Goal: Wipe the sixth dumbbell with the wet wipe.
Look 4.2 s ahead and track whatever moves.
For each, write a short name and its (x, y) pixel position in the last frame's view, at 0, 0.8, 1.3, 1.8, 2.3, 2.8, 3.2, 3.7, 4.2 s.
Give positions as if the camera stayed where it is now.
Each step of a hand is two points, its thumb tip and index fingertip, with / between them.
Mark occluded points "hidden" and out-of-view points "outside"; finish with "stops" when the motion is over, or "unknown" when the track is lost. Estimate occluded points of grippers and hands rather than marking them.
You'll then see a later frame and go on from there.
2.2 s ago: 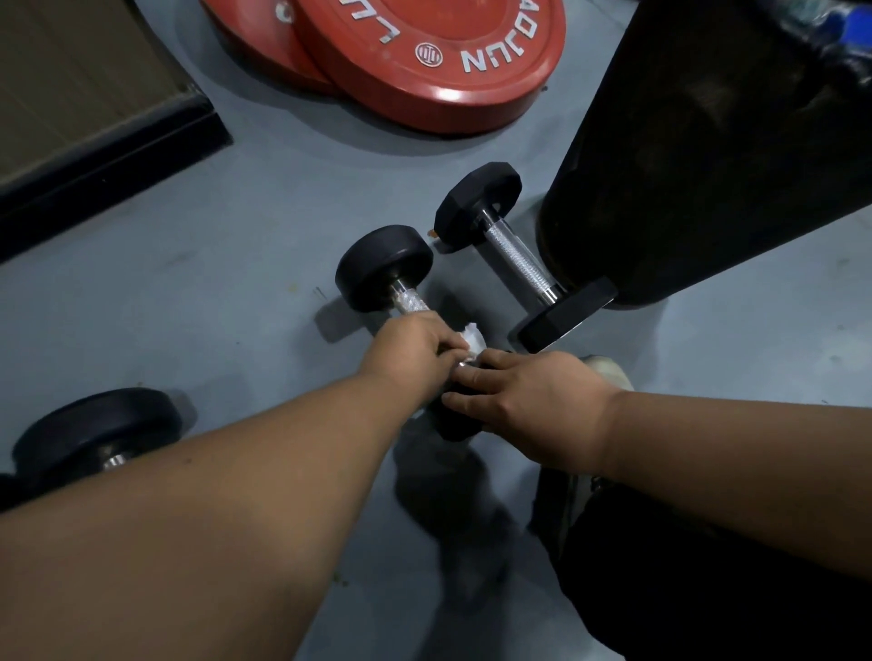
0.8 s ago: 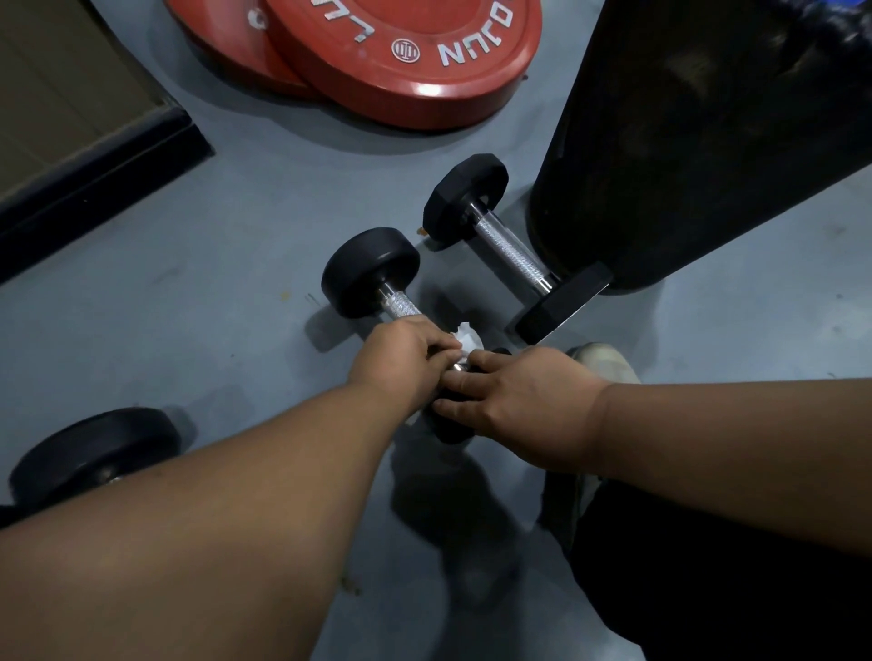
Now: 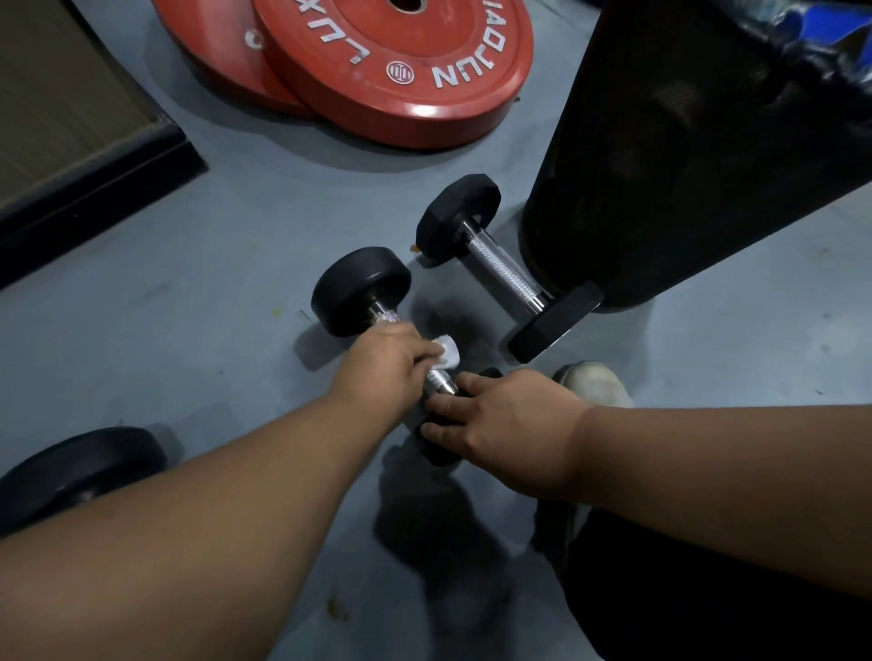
white wet wipe: (444, 352) (422, 328) (457, 370) (428, 336) (432, 340) (456, 370) (427, 340) (435, 351) (434, 347)
left hand: (432, 359)/(438, 348) (408, 329)/(416, 320) (444, 376)/(449, 367) (415, 338)/(421, 327) (420, 336)/(424, 324) (442, 371)/(450, 360) (415, 339)/(421, 329) (424, 357)/(431, 351) (423, 351)/(428, 343)
right hand: (468, 434)/(420, 419) (460, 443)/(416, 421) (460, 451)/(435, 432) (455, 446)/(417, 426) (450, 447)/(411, 425) (449, 444)/(423, 430) (444, 446)/(413, 430) stops

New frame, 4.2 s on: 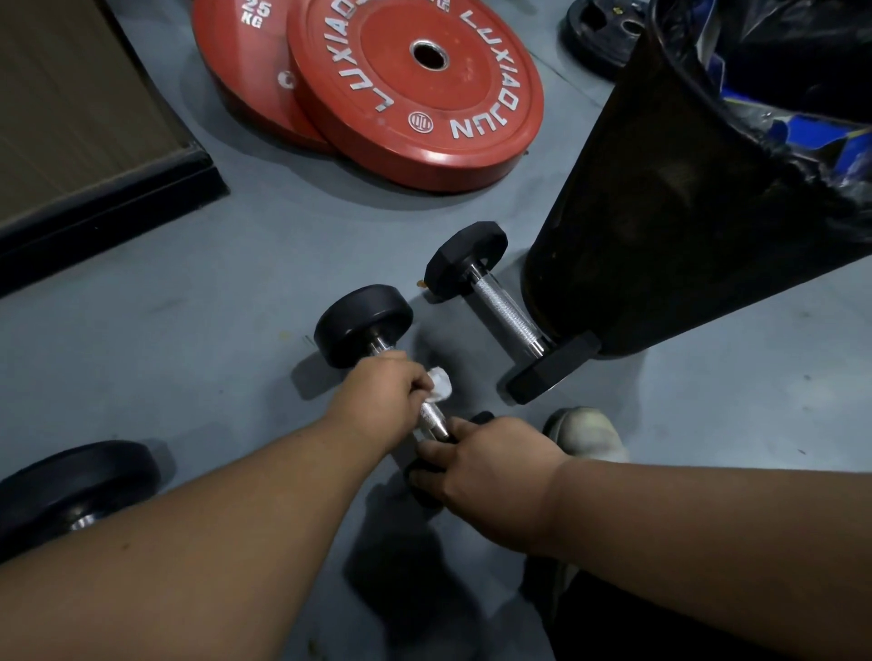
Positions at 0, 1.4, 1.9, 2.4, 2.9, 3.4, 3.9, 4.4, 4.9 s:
white wet wipe: (437, 384) (423, 374) (446, 404) (418, 366) (433, 402) (430, 405) (402, 370) (441, 421) (396, 361)
small round-headed black dumbbell: (409, 388) (405, 393) (404, 394) (405, 395) (395, 401) stops
left hand: (426, 388)/(432, 380) (402, 371)/(416, 372) (424, 397)/(438, 398) (400, 365)/(410, 359) (415, 406)/(424, 406) (416, 406)/(424, 406) (387, 375)/(394, 371) (421, 432)/(430, 428) (379, 363)/(386, 365)
right hand: (444, 485)/(410, 467) (441, 496)/(414, 471) (446, 498)/(419, 471) (465, 502)/(425, 460) (489, 482)/(432, 454) (471, 482)/(422, 458) (475, 492)/(426, 461) (475, 486)/(427, 464) (460, 477)/(401, 453)

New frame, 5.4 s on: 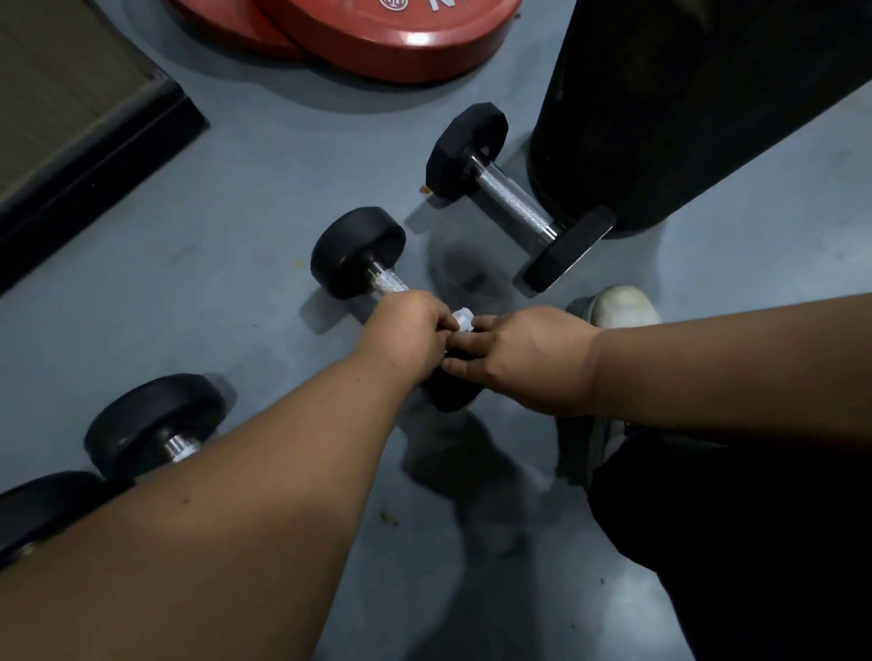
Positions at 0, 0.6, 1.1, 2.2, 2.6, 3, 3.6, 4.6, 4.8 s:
white wet wipe: (463, 320) (415, 278) (457, 325) (452, 324) (407, 284) (420, 304) (426, 314) (432, 336) (411, 314)
small round-headed black dumbbell: (407, 311) (409, 312) (403, 316) (403, 318) (404, 318) (400, 320) (395, 324) (385, 329) (385, 328)
left hand: (448, 327)/(459, 323) (396, 282)/(405, 290) (444, 332)/(450, 330) (436, 329)/(442, 326) (380, 285)/(393, 294) (401, 303)/(412, 308) (404, 314)/(418, 322) (419, 339)/(427, 337) (392, 318)/(404, 322)
right hand: (495, 366)/(452, 358) (481, 369)/(436, 362) (471, 374)/(437, 372) (479, 379)/(432, 380) (477, 380)/(430, 382) (466, 389)/(429, 396) (457, 395)/(423, 405) (458, 402)/(413, 420) (451, 402)/(412, 419)

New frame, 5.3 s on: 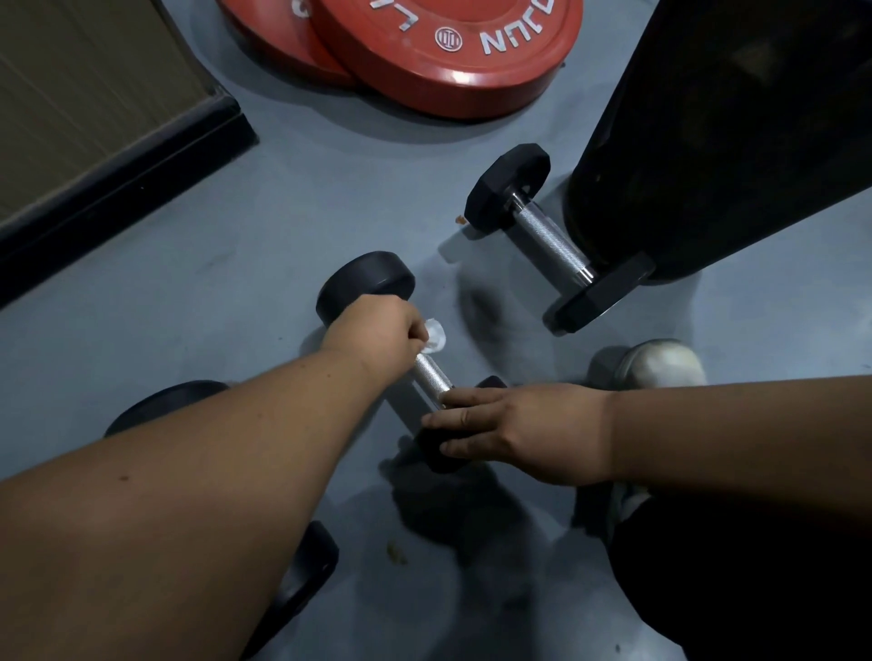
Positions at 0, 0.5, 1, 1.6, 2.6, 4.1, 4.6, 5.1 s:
white wet wipe: (433, 335) (445, 381) (403, 332) (451, 386) (427, 392) (393, 371) (380, 369) (389, 421)
small round-headed black dumbbell: (414, 354) (397, 373) (395, 373) (395, 375) (380, 383) (371, 391) (363, 398) (343, 414)
left hand: (414, 342)/(423, 349) (433, 390)/(438, 386) (379, 341)/(386, 347) (435, 398)/(443, 394) (412, 389)/(420, 390) (374, 369)/(379, 374) (365, 372)/(372, 375) (375, 417)/(377, 419)
right hand: (491, 432)/(441, 434) (501, 428)/(447, 442) (505, 432)/(445, 443) (498, 430)/(441, 442) (474, 444)/(428, 455) (476, 487)/(409, 469) (477, 486)/(413, 479) (480, 500)/(399, 490)

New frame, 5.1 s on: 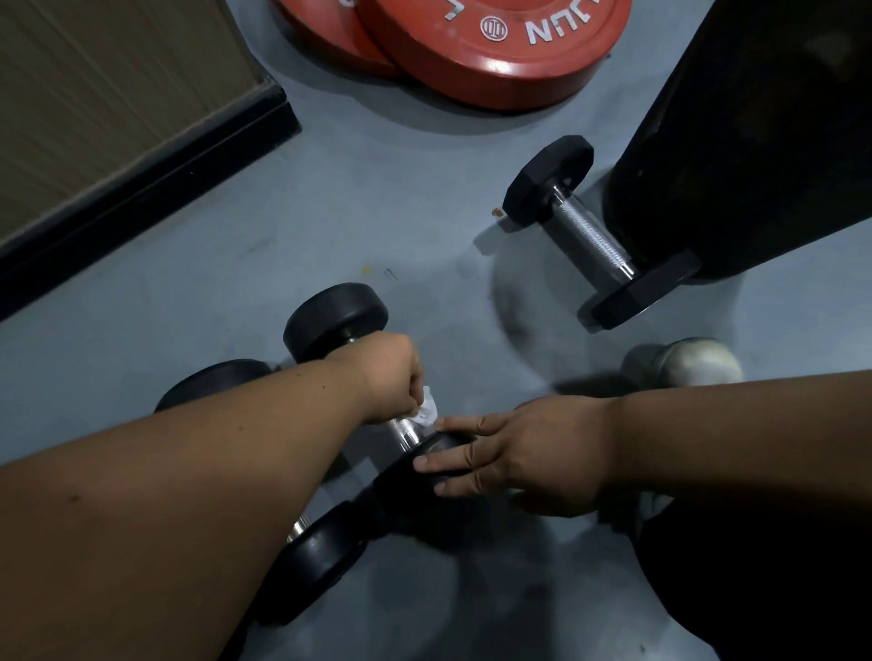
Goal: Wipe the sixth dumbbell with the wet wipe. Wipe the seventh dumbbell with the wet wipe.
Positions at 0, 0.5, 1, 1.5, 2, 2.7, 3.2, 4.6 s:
white wet wipe: (425, 408) (400, 365) (400, 417) (380, 384) (465, 372) (623, 253) (629, 248) (610, 221)
small round-headed black dumbbell: (381, 398) (382, 398) (362, 412) (362, 413) (358, 412) hidden hidden hidden
left hand: (411, 403)/(413, 405) (380, 361)/(384, 369) (387, 411)/(391, 415) (363, 384)/(372, 387) (446, 369)/(453, 365) (607, 267)/(614, 262) (621, 251)/(615, 245) (601, 225)/(606, 222)
right hand: (514, 490)/(434, 475) (518, 489)/(437, 473) (524, 507)/(437, 482) (517, 496)/(435, 475) (555, 438)/(500, 399) (657, 347)/(628, 291) (657, 357)/(625, 289) (670, 343)/(634, 290)

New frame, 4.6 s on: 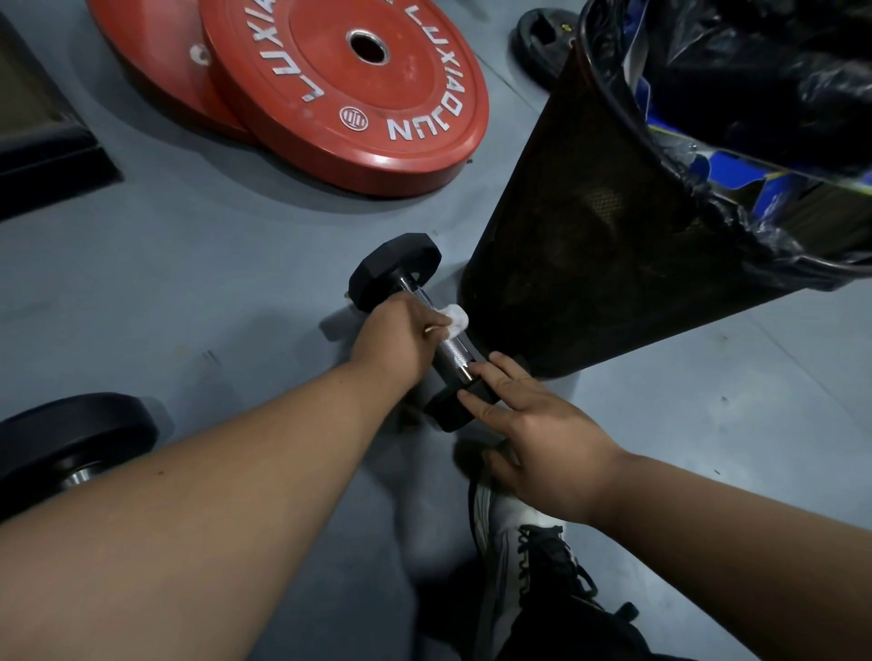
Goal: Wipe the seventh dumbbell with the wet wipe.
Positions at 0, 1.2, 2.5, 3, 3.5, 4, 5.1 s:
white wet wipe: (452, 320) (434, 292) (454, 334) (450, 358) (443, 344) (440, 338) (430, 338)
small faceted black dumbbell: (440, 331) (441, 330) (432, 334) (416, 341) stops
left hand: (443, 324)/(449, 321) (430, 300)/(424, 301) (450, 343)/(456, 336) (448, 370)/(447, 361) (438, 358)/(430, 355) (417, 346)/(426, 343) (415, 335)/(411, 338)
right hand: (500, 456)/(469, 396) (493, 446)/(457, 385) (481, 468)/(446, 409) (470, 488)/(429, 423) (481, 476)/(436, 430) (477, 472)/(435, 430) (481, 453)/(443, 405)

